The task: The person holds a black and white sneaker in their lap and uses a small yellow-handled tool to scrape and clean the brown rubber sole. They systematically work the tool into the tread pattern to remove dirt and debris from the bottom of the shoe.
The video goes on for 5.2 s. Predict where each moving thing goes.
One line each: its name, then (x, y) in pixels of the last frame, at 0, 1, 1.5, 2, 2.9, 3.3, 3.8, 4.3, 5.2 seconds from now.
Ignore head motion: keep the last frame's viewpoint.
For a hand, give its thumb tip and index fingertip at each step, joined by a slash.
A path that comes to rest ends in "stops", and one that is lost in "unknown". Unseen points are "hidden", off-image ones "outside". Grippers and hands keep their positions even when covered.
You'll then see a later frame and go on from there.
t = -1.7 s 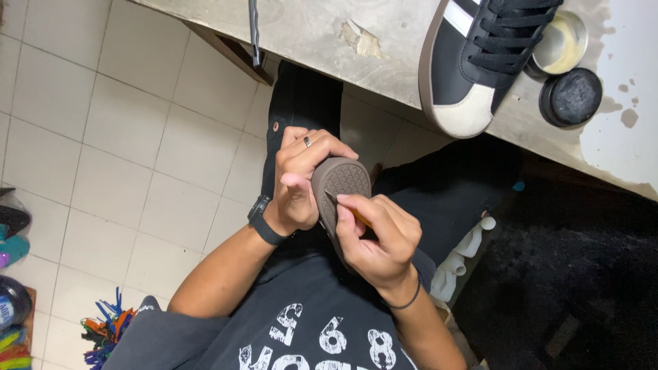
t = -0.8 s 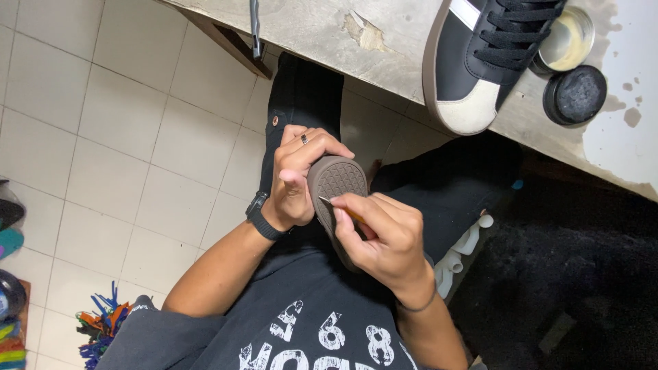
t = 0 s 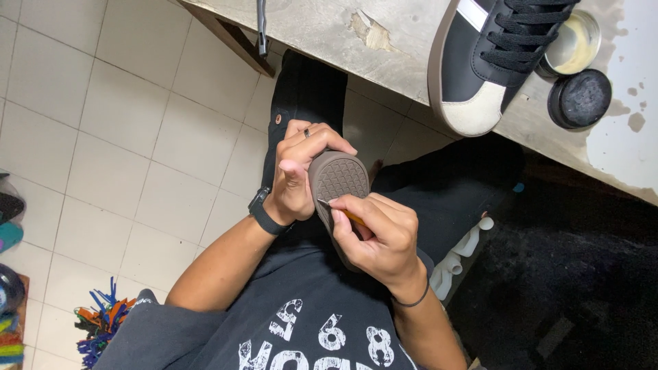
black and white sneaker with brown sole: (336, 195) (337, 193) (338, 185) (338, 184) (313, 269) (333, 210) (334, 204) (335, 204) (344, 207)
small yellow-handled scraping tool: (345, 214) (359, 207) (344, 210) (344, 209) (379, 257) (308, 236) (342, 258) (370, 233) (371, 218)
left hand: (270, 172)/(354, 157) (273, 169)/(354, 154) (265, 181)/(352, 154) (263, 178)/(350, 155) (165, 261)/(370, 211) (245, 175)/(371, 179) (316, 114)/(357, 137) (303, 107)/(354, 134) (321, 109)/(365, 145)
right hand: (335, 208)/(331, 204) (347, 196)/(343, 193) (331, 202)/(326, 196) (335, 200)/(331, 196) (375, 256)/(374, 249) (308, 252)/(310, 235) (342, 258)/(337, 255) (365, 231)/(359, 224) (365, 212)/(363, 206)

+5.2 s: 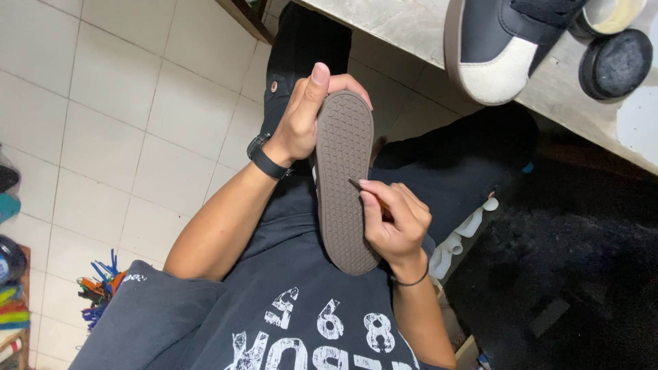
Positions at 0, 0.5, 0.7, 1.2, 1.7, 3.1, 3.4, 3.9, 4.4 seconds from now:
black and white sneaker with brown sole: (343, 183) (344, 178) (344, 177) (345, 174) (342, 178) (338, 181) (333, 185) (332, 190) (332, 196)
small yellow-handled scraping tool: (372, 196) (356, 204) (353, 205) (376, 201) (390, 204) (406, 202) (367, 196) (336, 175) (340, 172)
left hand: (318, 67)/(369, 114) (321, 65)/(368, 112) (321, 66)/(366, 111) (313, 64)/(361, 108) (303, 70)/(357, 108) (263, 81)/(353, 112) (253, 98)/(354, 120) (254, 121)/(373, 133) (270, 130)/(380, 134)
right hand: (366, 189)/(364, 183) (356, 201)/(351, 199) (354, 201)/(350, 199) (377, 196)/(372, 189) (387, 193)/(382, 191) (403, 192)/(399, 188) (367, 196)/(364, 185) (336, 179)/(331, 170) (346, 170)/(340, 161)

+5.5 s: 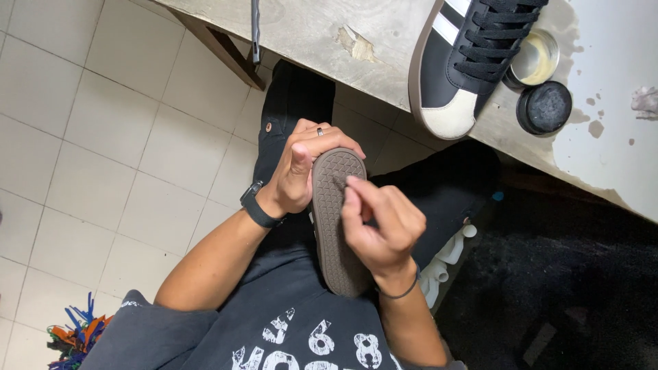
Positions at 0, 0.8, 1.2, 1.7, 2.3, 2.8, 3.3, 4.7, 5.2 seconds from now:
black and white sneaker with brown sole: (334, 221) (334, 220) (343, 229) (344, 223) (340, 223) (335, 220) (335, 219) (335, 219) (308, 213)
small yellow-handled scraping tool: (352, 191) (347, 185) (349, 184) (353, 186) (358, 186) (341, 187) (343, 192) (353, 213) (352, 256)
left hand: (285, 154)/(360, 162) (295, 157)/(364, 160) (295, 166)/(370, 171) (289, 160)/(369, 167) (287, 160)/(365, 167) (293, 156)/(365, 161) (292, 162)/(364, 161) (280, 154)/(353, 159) (280, 152)/(313, 146)
right hand: (352, 187)/(347, 177) (349, 184)/(344, 176) (347, 181)/(341, 178) (350, 181)/(346, 175) (357, 179)/(353, 173) (340, 187)/(337, 182) (344, 188)/(340, 185) (342, 208)/(339, 209) (350, 254)/(344, 253)

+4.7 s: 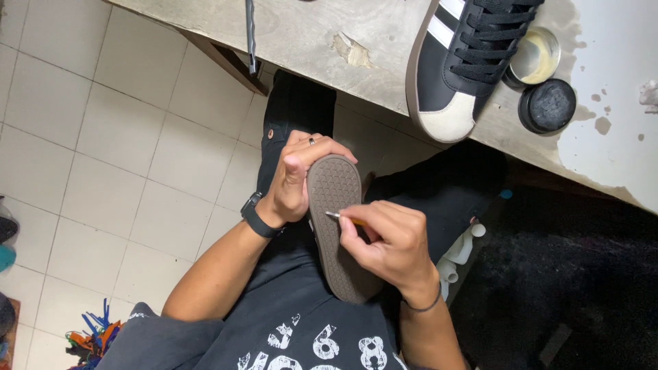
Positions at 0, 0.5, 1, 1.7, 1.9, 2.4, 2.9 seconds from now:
black and white sneaker with brown sole: (334, 226) (309, 220) (292, 237) (301, 291) (303, 292) (294, 280) (319, 233)
small yellow-handled scraping tool: (353, 220) (355, 262) (399, 288) (435, 337) (447, 341) (326, 306) (333, 258)
left hand: (276, 164)/(352, 165) (279, 160)/(312, 153) (217, 187)/(260, 158) (209, 226)/(265, 197) (208, 219)/(270, 189) (278, 200)/(314, 206) (310, 144)/(341, 157)
right hand: (342, 215)/(339, 215) (352, 259)/(346, 259) (387, 270)/(389, 262) (429, 323)/(441, 309) (440, 326)/(450, 315) (321, 301)/(320, 298) (331, 252)/(330, 257)

